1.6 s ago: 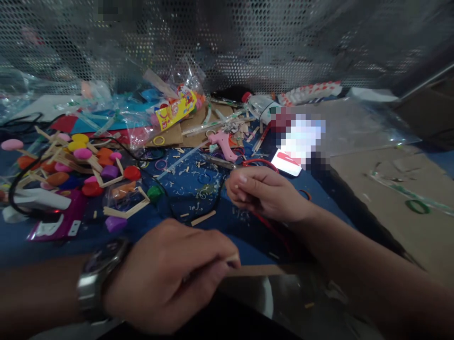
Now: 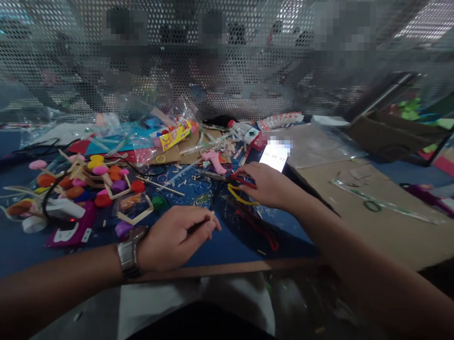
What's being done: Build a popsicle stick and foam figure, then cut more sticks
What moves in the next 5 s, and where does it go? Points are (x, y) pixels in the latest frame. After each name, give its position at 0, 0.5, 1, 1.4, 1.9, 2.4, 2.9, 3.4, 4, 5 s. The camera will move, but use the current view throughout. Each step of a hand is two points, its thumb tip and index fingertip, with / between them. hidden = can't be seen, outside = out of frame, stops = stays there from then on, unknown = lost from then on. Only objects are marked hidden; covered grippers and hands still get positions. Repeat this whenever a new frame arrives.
scissors with red and yellow handles: (231, 181) (227, 180) (220, 197) (218, 203) (220, 212) (219, 211) (219, 209) (220, 211) stops
short wooden stick piece: (212, 216) (192, 202) (188, 199) (189, 198) hidden hidden hidden hidden hidden hidden
left hand: (215, 221)/(218, 234) (197, 204)/(202, 219) (191, 199)/(196, 211) (192, 200)/(191, 218) (194, 212)/(187, 227) (195, 214)/(188, 227) (198, 213)/(195, 224) (198, 212)/(193, 226) (196, 211)/(189, 227) (197, 213)/(191, 230)
right hand: (238, 185)/(234, 177) (241, 186)/(229, 171) (228, 219)/(214, 183) (235, 237)/(211, 186) (229, 232)/(205, 199) (227, 229)/(205, 199) (227, 229)/(206, 202) (230, 232)/(205, 203) (229, 230)/(204, 202) (232, 232)/(207, 205)

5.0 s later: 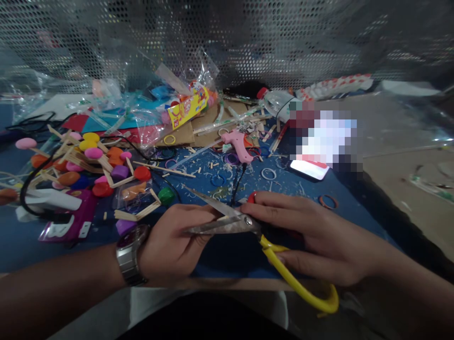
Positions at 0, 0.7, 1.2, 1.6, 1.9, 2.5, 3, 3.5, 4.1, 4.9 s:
scissors with red and yellow handles: (257, 229) (261, 234) (263, 225) (264, 230) (265, 233) (264, 232) (268, 200) (265, 178) (289, 202) (290, 220)
short wooden stick piece: hidden hidden (227, 230) (223, 223) (224, 226) (226, 230) (228, 234) (213, 310) (113, 233) (133, 250)
stick frame with purple and green ends: (145, 211) (145, 211) (145, 211) (145, 211) (145, 211) (145, 211) (145, 211) (145, 211) (141, 215) (147, 220)
left hand: (217, 221)/(209, 246) (225, 234)/(219, 254) (232, 237)/(213, 258) (229, 236)/(209, 254) (228, 234)/(207, 254) (229, 233)/(207, 253) (228, 243)/(212, 259) (196, 306)/(195, 299) (107, 244)/(118, 240) (123, 254)/(140, 254)
right hand: (273, 256)/(233, 211) (270, 261)/(233, 211) (267, 247)/(235, 210) (270, 249)/(236, 215) (275, 252)/(236, 217) (280, 257)/(234, 207) (268, 214)/(244, 188) (266, 185)/(263, 172) (289, 200)/(289, 191) (242, 155)/(248, 154)

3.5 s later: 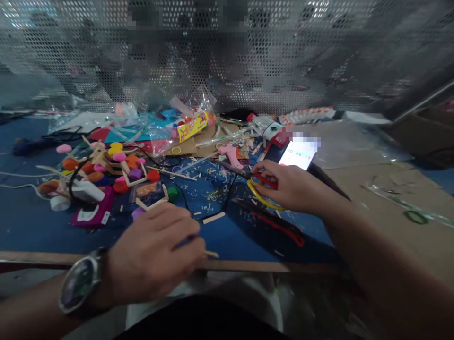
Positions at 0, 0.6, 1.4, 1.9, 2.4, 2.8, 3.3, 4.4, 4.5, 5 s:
scissors with red and yellow handles: (250, 177) (267, 194) (269, 208) (269, 208) (269, 208) (269, 208) hidden hidden hidden hidden
pink hot glue gun: (230, 153) (230, 153) (229, 155) (241, 135) (268, 114) (245, 156) (222, 199) (233, 186) (234, 189) (230, 202)
short wooden stick piece: (211, 254) (136, 214) (151, 225) (138, 254) (154, 247) (165, 243) (166, 250) (189, 223) stops
stick frame with purple and green ends: (156, 202) (154, 206) (159, 210) (145, 224) (159, 223) (166, 220) (169, 224) (182, 235) stops
left hand: (199, 248)/(198, 250) (133, 219)/(138, 221) (145, 226)/(156, 229) (131, 252)/(145, 250) (147, 243)/(161, 245) (158, 245)/(170, 243) (158, 249)/(170, 248) (183, 224)/(190, 224) stops
right hand: (253, 185)/(251, 175) (271, 196)/(272, 190) (235, 162)/(241, 163) (235, 144)/(242, 143) (259, 119)/(250, 121) (233, 176)/(228, 178) (207, 212)/(196, 203) (216, 202)/(201, 194) (217, 203)/(207, 197) (217, 212)/(217, 209)

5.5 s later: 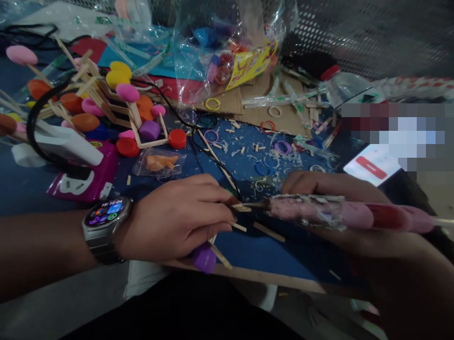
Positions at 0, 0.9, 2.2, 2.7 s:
pink hot glue gun: (340, 213) hidden (345, 218) (350, 219)

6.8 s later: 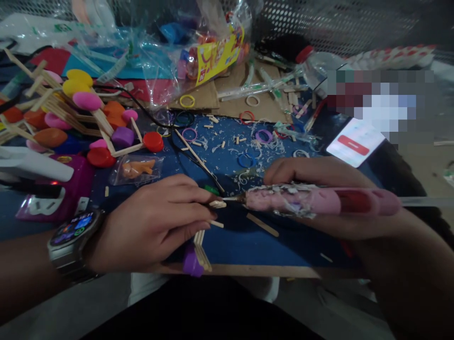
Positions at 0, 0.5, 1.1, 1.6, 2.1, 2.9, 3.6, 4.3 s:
pink hot glue gun: (314, 201) (334, 202) (325, 207) (323, 200) (375, 180) (307, 158) (297, 130) (265, 134)
short wooden stick piece: (216, 224) (216, 222) (217, 223) (216, 222) (207, 215) (181, 190) (168, 177) (177, 186)
stick frame with purple and green ends: (199, 235) (201, 234) (202, 234) (202, 234) (201, 235) (171, 258) stops
left hand: (211, 224)/(216, 227) (211, 220)/(213, 227) (210, 219)/(215, 224) (210, 221)/(215, 222) (200, 215)/(203, 221) (176, 215)/(158, 219) (160, 186)/(101, 229) (179, 202)/(129, 226)
right hand: (277, 211)/(282, 201) (288, 212)/(287, 202) (290, 219)/(290, 208) (285, 209)/(283, 201) (284, 193)/(285, 168) (226, 188)/(233, 176) (195, 183)/(205, 158) (177, 187)/(198, 181)

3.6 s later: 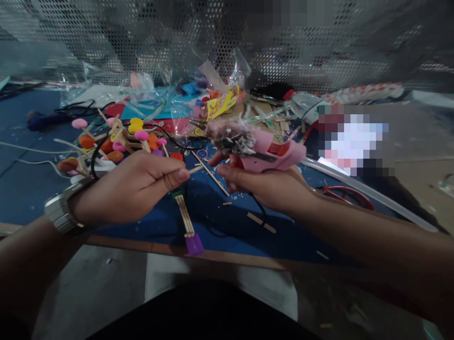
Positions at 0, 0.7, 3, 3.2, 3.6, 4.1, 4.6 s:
pink hot glue gun: (254, 147) (240, 149) (255, 162) (246, 164) (240, 177) (237, 179) (234, 179)
short wooden stick piece: (195, 170) (199, 176) (209, 186) (204, 189) (197, 200) stops
stick frame with purple and green ends: (184, 214) (184, 214) (186, 225) (188, 225) (196, 227) stops
left hand: (192, 173)/(162, 195) (200, 183)/(173, 198) (188, 211)/(181, 205) (194, 206)/(189, 209) (204, 208)/(198, 215) (203, 210)/(196, 218) (203, 212)/(195, 216)
right hand: (208, 171)/(214, 163) (200, 172)/(210, 176) (212, 186)/(221, 182) (208, 190)/(214, 186) (205, 201)/(207, 198) (202, 204)/(206, 200) (202, 205)/(206, 202)

